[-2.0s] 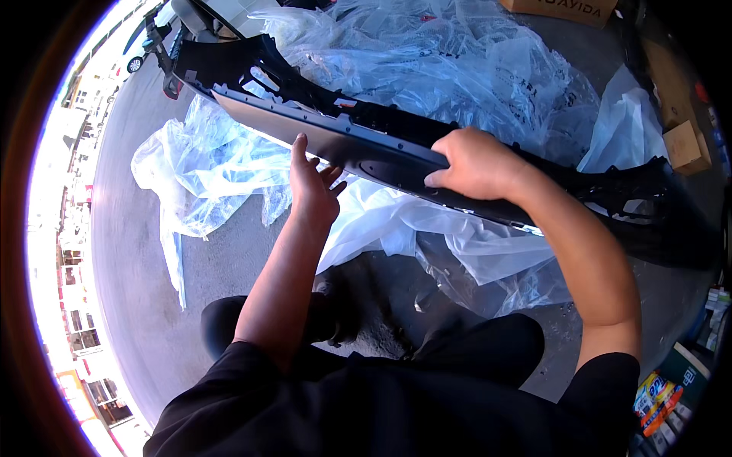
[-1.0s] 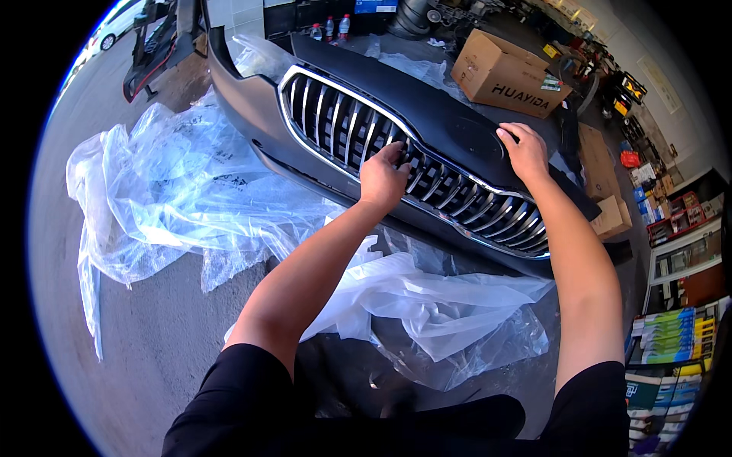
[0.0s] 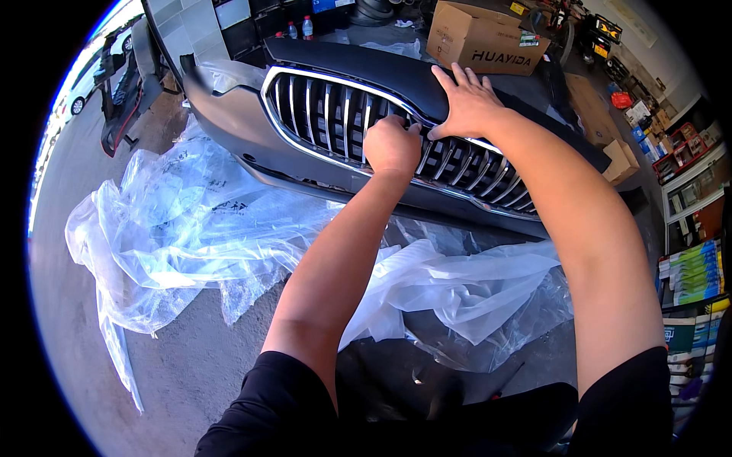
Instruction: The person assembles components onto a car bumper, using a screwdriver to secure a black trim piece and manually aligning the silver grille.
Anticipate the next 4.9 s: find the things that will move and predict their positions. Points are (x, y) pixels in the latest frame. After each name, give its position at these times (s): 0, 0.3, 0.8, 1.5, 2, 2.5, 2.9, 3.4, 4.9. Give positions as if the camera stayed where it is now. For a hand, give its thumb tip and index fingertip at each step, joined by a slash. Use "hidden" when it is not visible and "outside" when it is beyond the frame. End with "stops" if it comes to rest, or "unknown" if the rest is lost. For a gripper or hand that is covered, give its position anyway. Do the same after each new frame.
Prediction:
black car bumper with silver grille: (412, 139) (408, 137) (404, 137) (367, 142) (372, 142) (362, 134) (370, 141) (367, 148) (381, 157)
left hand: (418, 128)/(403, 130) (416, 127)/(408, 117) (420, 136)/(411, 127) (417, 157)/(415, 141) (424, 156)/(422, 145) (408, 169)/(406, 164) (307, 106)/(268, 90) (320, 89)/(290, 72) (310, 92)/(281, 62)
right hand: (435, 134)/(439, 67) (432, 130)/(432, 65) (433, 137)/(429, 73) (334, 108)/(343, 44) (343, 93)/(344, 47) (342, 88)/(337, 45) (347, 91)/(347, 47) (348, 97)/(350, 53) (336, 90)/(342, 37)

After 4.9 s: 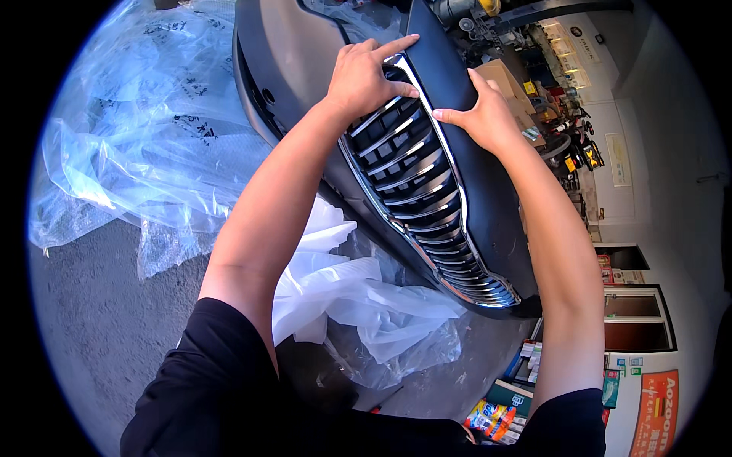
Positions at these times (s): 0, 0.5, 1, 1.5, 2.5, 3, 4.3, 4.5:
black car bumper with silver grille: (429, 206) (431, 201) (426, 205) (425, 208) (431, 215) (419, 204) (394, 229) (392, 228)
left hand: (412, 93)/(417, 41) (413, 99)/(419, 44) (411, 88)/(400, 32) (411, 69)/(398, 48) (400, 70)/(386, 53) (379, 55)/(378, 51) (316, 134)/(306, 142) (314, 135)/(307, 141)
right hand: (436, 116)/(475, 72) (430, 128)/(476, 80) (426, 118)/(473, 73) (422, 119)/(466, 77) (478, 282)/(518, 235) (459, 199)/(504, 156) (387, 164)/(412, 127) (378, 165)/(411, 119)

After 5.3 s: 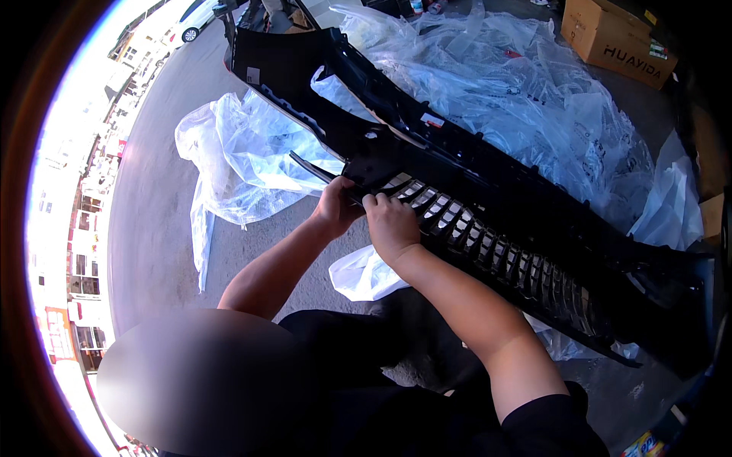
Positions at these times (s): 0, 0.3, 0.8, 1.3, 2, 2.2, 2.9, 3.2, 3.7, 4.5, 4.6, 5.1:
black car bumper with silver grille: (469, 200) (467, 211) (471, 211) (470, 208) (522, 222) (532, 220) (508, 226) (505, 213) (504, 212) (438, 157) stops
left hand: (350, 179)/(367, 182) (361, 214)/(375, 212) (363, 208)/(376, 206) (374, 226)/(389, 221) (358, 187)/(371, 188) (362, 169)/(376, 174) (348, 173)/(374, 175) (356, 167)/(382, 171) (365, 184)/(378, 186) (384, 207)/(394, 205) (388, 202)/(396, 200) (387, 200)/(394, 198)
right hand: (375, 214)/(373, 205) (416, 311)/(407, 302) (547, 350)/(538, 347) (574, 343)/(574, 354) (550, 424)/(547, 425) (539, 405)/(536, 405) (578, 369)/(579, 369) (578, 371)/(579, 370) (650, 365)/(650, 361) (404, 192)/(402, 192) (404, 194)/(402, 195) (400, 193)/(400, 188)

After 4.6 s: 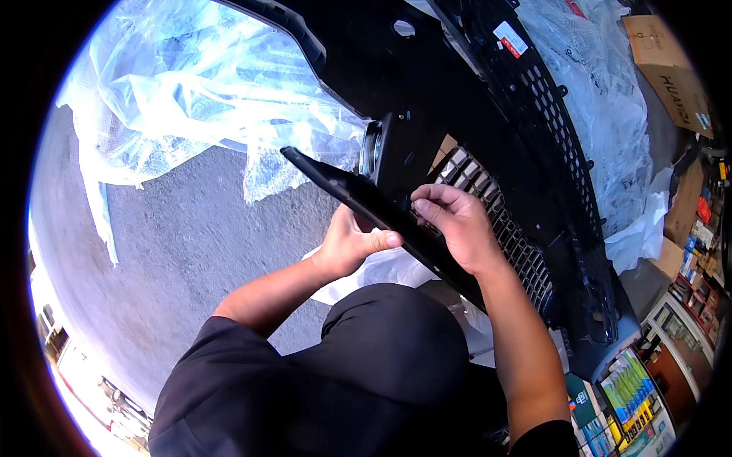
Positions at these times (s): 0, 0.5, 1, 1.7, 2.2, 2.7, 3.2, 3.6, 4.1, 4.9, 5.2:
black car bumper with silver grille: (503, 171) (506, 172) (497, 163) (503, 164) (510, 166) (525, 218) (507, 173) (515, 204) (530, 206) (515, 182) (518, 188)
red-handled screwdriver: (498, 361) (498, 361) (498, 361) (498, 361) (498, 361) (498, 361) (498, 361) (528, 364) (618, 361) (467, 189) (444, 168)
left hand: (403, 242)/(399, 205) (403, 239)/(398, 205) (410, 242)/(396, 197) (407, 239)/(395, 197) (401, 231)/(391, 196) (332, 178)/(348, 167) (297, 102)/(309, 101) (333, 159)/(353, 144) (388, 203)/(393, 175) (397, 211)/(391, 181) (392, 210)/(389, 179)
right hand: (417, 202)/(411, 196) (416, 207)/(417, 197) (407, 201)/(406, 187) (407, 195)/(414, 187) (410, 196)/(421, 196) (562, 385)/(558, 385) (455, 346)/(462, 353) (466, 372)/(465, 372) (612, 390)/(634, 386) (456, 204)/(510, 117) (410, 200)/(444, 101)

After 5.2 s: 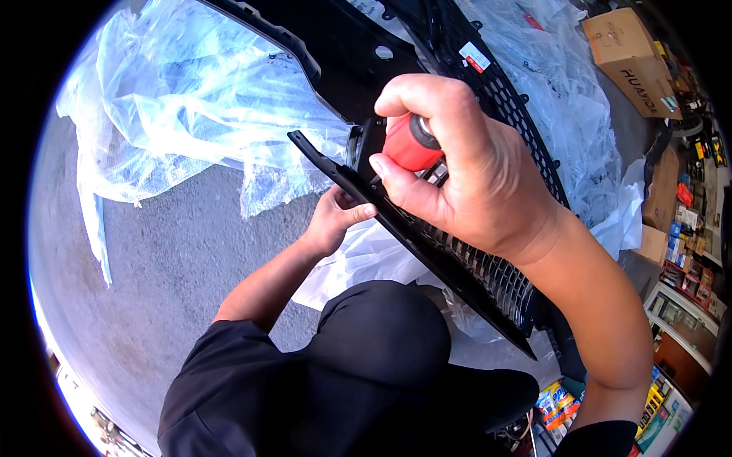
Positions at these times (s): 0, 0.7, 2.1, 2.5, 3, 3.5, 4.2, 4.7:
black car bumper with silver grille: (480, 183) (480, 183) (481, 171) (482, 170) (485, 173) (487, 176) (485, 178) (495, 187)
red-handled screwdriver: (403, 151) (416, 158) (414, 215) (424, 198) (404, 213) (403, 211) (407, 215) (400, 201)
left hand: (373, 209)/(370, 187) (374, 206)/(371, 186) (378, 208)/(371, 186) (377, 207)/(369, 188) (381, 208)/(372, 185) (382, 207)/(372, 183) (378, 205)/(371, 184) (389, 206)/(381, 184)
right hand: (379, 167)/(388, 99) (390, 174)/(401, 115) (430, 265)/(444, 216) (432, 238)/(450, 191) (409, 256)/(424, 212) (418, 250)/(423, 216) (414, 243)/(436, 222) (458, 236)/(453, 213)

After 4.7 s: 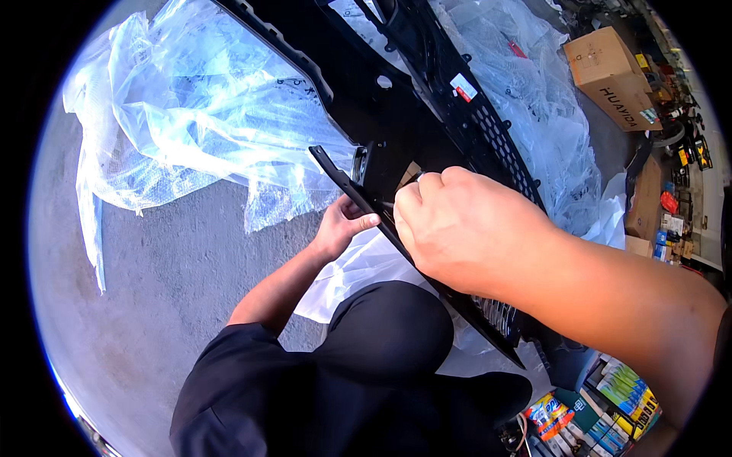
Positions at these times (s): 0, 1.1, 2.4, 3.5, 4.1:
black car bumper with silver grille: (471, 197) (459, 207) stops
left hand: (380, 218)/(370, 201) (387, 212)/(372, 196) (386, 206)/(367, 190) (385, 206)/(370, 186) (359, 174)/(373, 165)
right hand: (442, 232)/(437, 214) (422, 222)/(440, 218) (421, 225)/(420, 214) (435, 223)/(428, 214) (423, 232)/(420, 219)

